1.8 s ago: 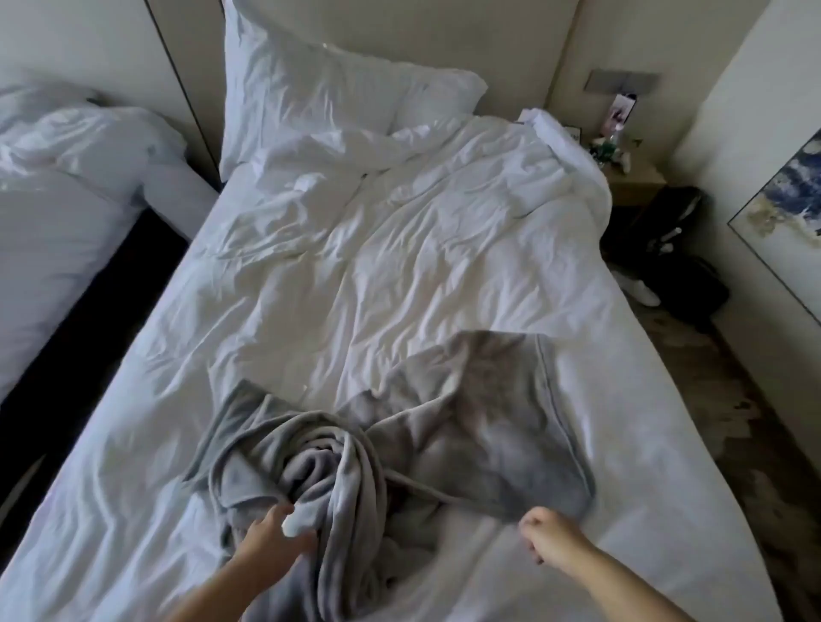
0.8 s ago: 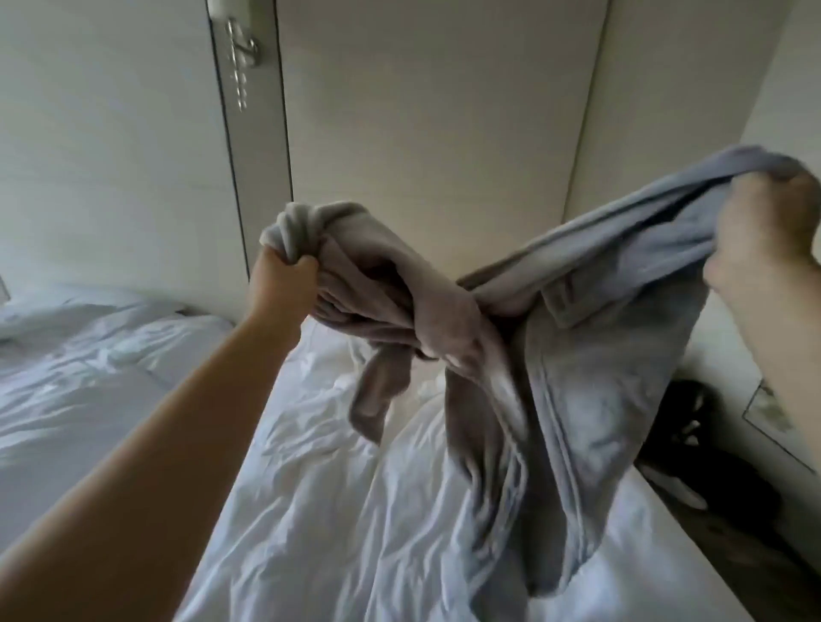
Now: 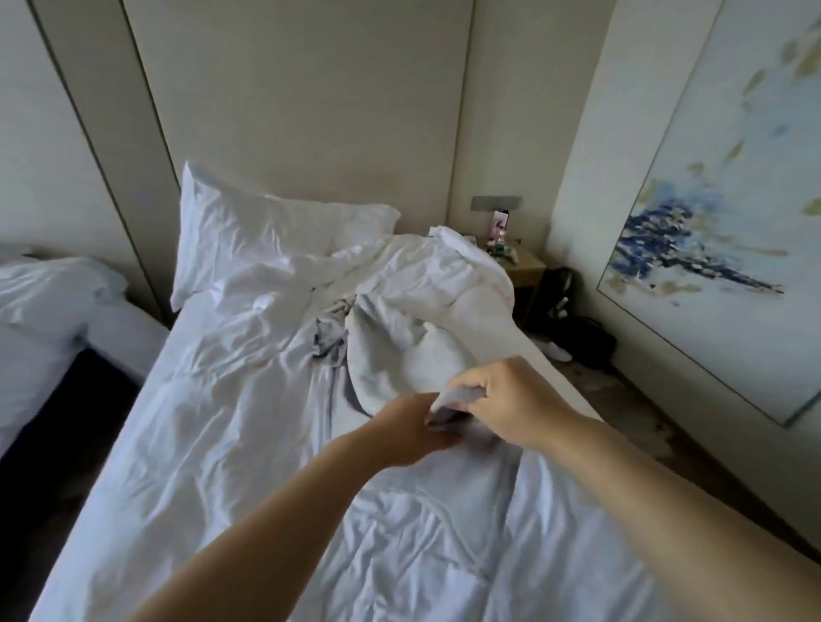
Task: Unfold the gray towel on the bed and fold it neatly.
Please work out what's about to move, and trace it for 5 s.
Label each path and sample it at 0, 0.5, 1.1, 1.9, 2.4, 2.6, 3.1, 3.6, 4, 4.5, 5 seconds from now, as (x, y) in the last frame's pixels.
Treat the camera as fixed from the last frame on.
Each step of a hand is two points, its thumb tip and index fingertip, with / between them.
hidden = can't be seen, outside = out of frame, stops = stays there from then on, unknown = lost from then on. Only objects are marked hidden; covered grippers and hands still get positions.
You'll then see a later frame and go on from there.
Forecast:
gray towel: (417, 378) (464, 424) (467, 339) (449, 366) (439, 373) (443, 377) (457, 358) (458, 349) (432, 357) (453, 357) (496, 339)
left hand: (456, 437)/(457, 417) (414, 395)/(422, 404) (405, 333)/(427, 354) (398, 417)/(438, 434) (417, 460)/(423, 455) (440, 443)/(453, 435) (472, 395)/(459, 398) (407, 375)/(357, 344) (471, 388)/(480, 353) (440, 417)/(428, 415) (493, 341)/(490, 326)
right hand: (443, 399)/(440, 405) (561, 407)/(562, 411) (499, 322)/(503, 316) (488, 376)/(472, 370) (460, 468)/(453, 468) (435, 445)/(424, 462) (435, 406)/(424, 428) (533, 306)/(496, 303) (501, 374)/(492, 371) (605, 319)/(597, 309) (553, 313)/(536, 297)

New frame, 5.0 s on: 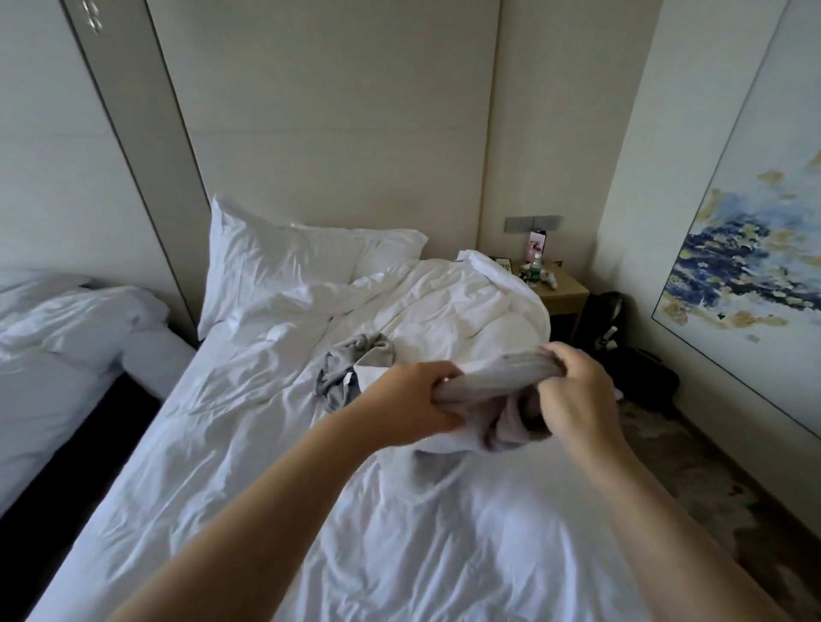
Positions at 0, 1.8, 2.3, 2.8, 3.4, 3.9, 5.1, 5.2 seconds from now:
gray towel: (468, 410) (365, 250) (371, 417) (376, 543) (319, 532) (299, 573) outside outside
left hand: (460, 415)/(458, 394) (155, 109)/(193, 68) unknown

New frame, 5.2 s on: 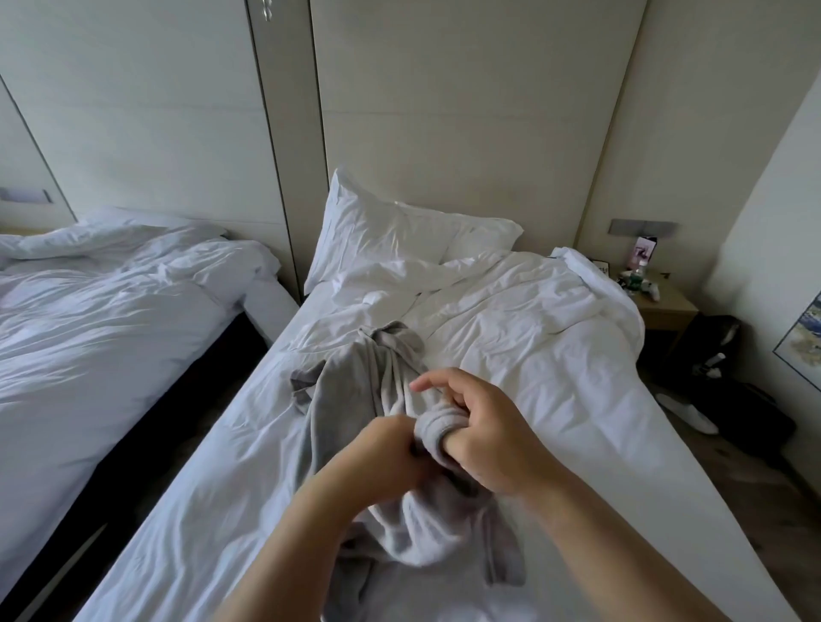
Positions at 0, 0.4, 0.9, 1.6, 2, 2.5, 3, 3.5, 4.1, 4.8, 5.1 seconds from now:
gray towel: (398, 507) (381, 456) (357, 453) (378, 477) (369, 468) (362, 465) (382, 497) (412, 515) outside (372, 369) (353, 398)
left hand: (444, 460)/(443, 452) (329, 353)/(364, 352) (302, 339)/(330, 343) (317, 482)/(310, 471) (301, 478)/(305, 466) (334, 510)/(333, 505) (360, 549)/(355, 560) (414, 528)/(404, 545) outside/(365, 5) (333, 396)/(336, 394) (307, 450)/(318, 443)
right hand: (447, 431)/(406, 401) (467, 483)/(475, 494) (424, 529)/(416, 484) (501, 512)/(495, 528) (468, 521)/(470, 523) (381, 485)/(379, 466) (408, 558)/(423, 562) (448, 567)/(456, 591) (671, 30)/(664, 51) (507, 453)/(510, 459) (483, 511)/(479, 519)

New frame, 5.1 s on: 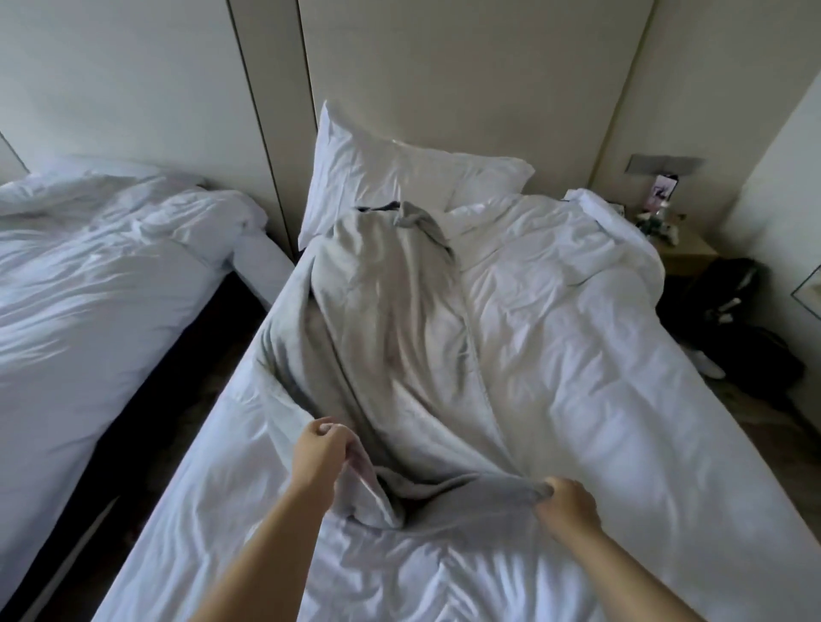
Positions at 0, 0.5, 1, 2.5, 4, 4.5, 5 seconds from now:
gray towel: (385, 378) (399, 361) (419, 345) (399, 303) (368, 384) (453, 184) (478, 481)
left hand: (339, 443)/(352, 435) (362, 368)/(353, 352) (404, 325)/(402, 297) (417, 312)/(416, 351) (178, 548)/(190, 523) unknown
right hand: (540, 496)/(536, 504) (555, 411)/(534, 397) (498, 340)/(487, 341) (428, 309)/(436, 319) (554, 459)/(552, 460) (752, 130)/(745, 99) (706, 621)/(690, 602)

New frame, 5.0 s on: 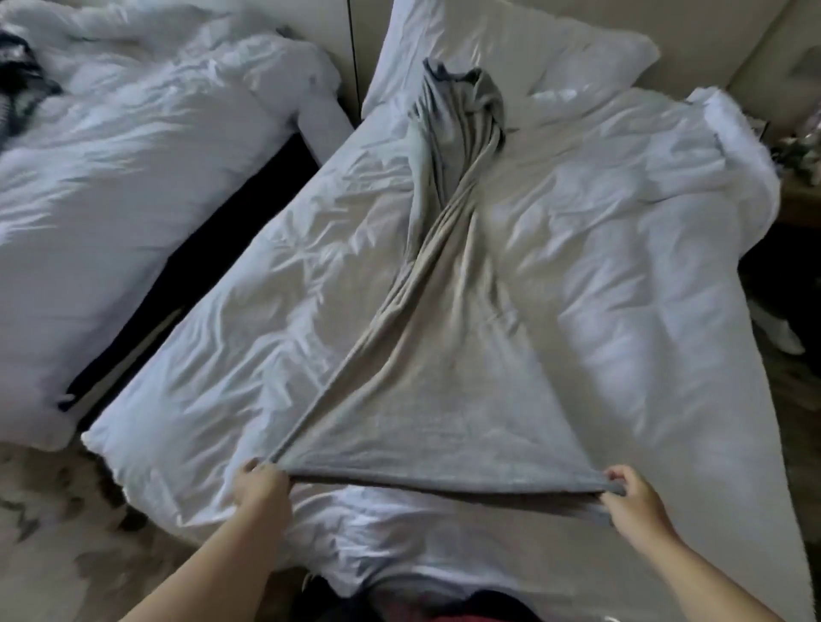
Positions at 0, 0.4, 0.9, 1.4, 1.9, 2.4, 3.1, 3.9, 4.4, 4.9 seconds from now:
gray towel: (449, 346) (442, 352) (438, 338) outside outside (495, 336) (417, 476) (416, 459) (435, 383) (443, 358)
left hand: (275, 465)/(279, 452) (295, 480)/(303, 482) (315, 467)/(314, 465) unknown
right hand: (609, 502)/(601, 484) (592, 514)/(573, 500) (573, 515)/(560, 511) unknown

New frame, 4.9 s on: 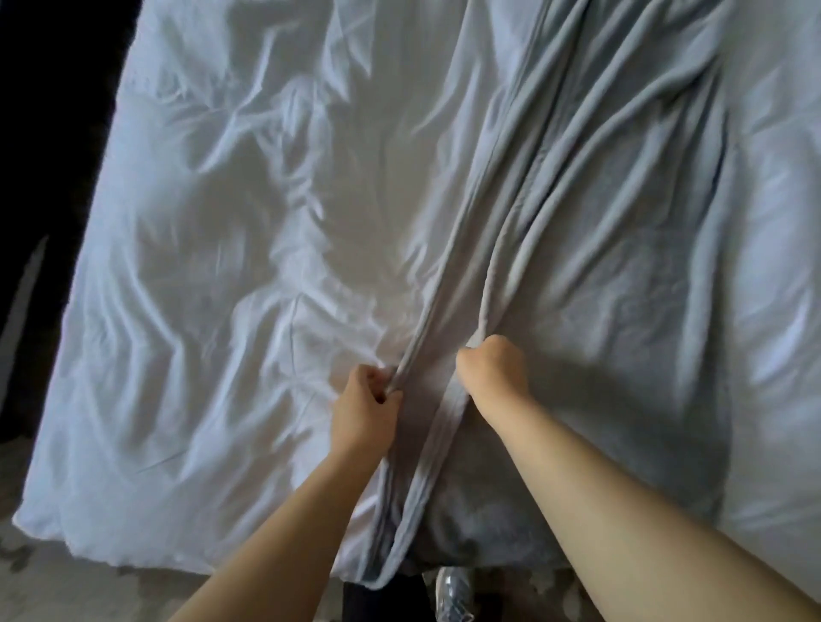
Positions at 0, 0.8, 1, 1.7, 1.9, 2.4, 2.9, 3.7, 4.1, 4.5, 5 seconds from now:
gray towel: (584, 282) (597, 301) (590, 305) outside outside outside outside outside (690, 318) (587, 266) (667, 178)
left hand: (394, 389)/(384, 379) (446, 345)/(427, 357) (445, 319)/(436, 336) outside/(764, 267) outside unknown
right hand: (473, 351)/(475, 354) (690, 383)/(687, 376) (697, 350)/(684, 358) outside outside unknown

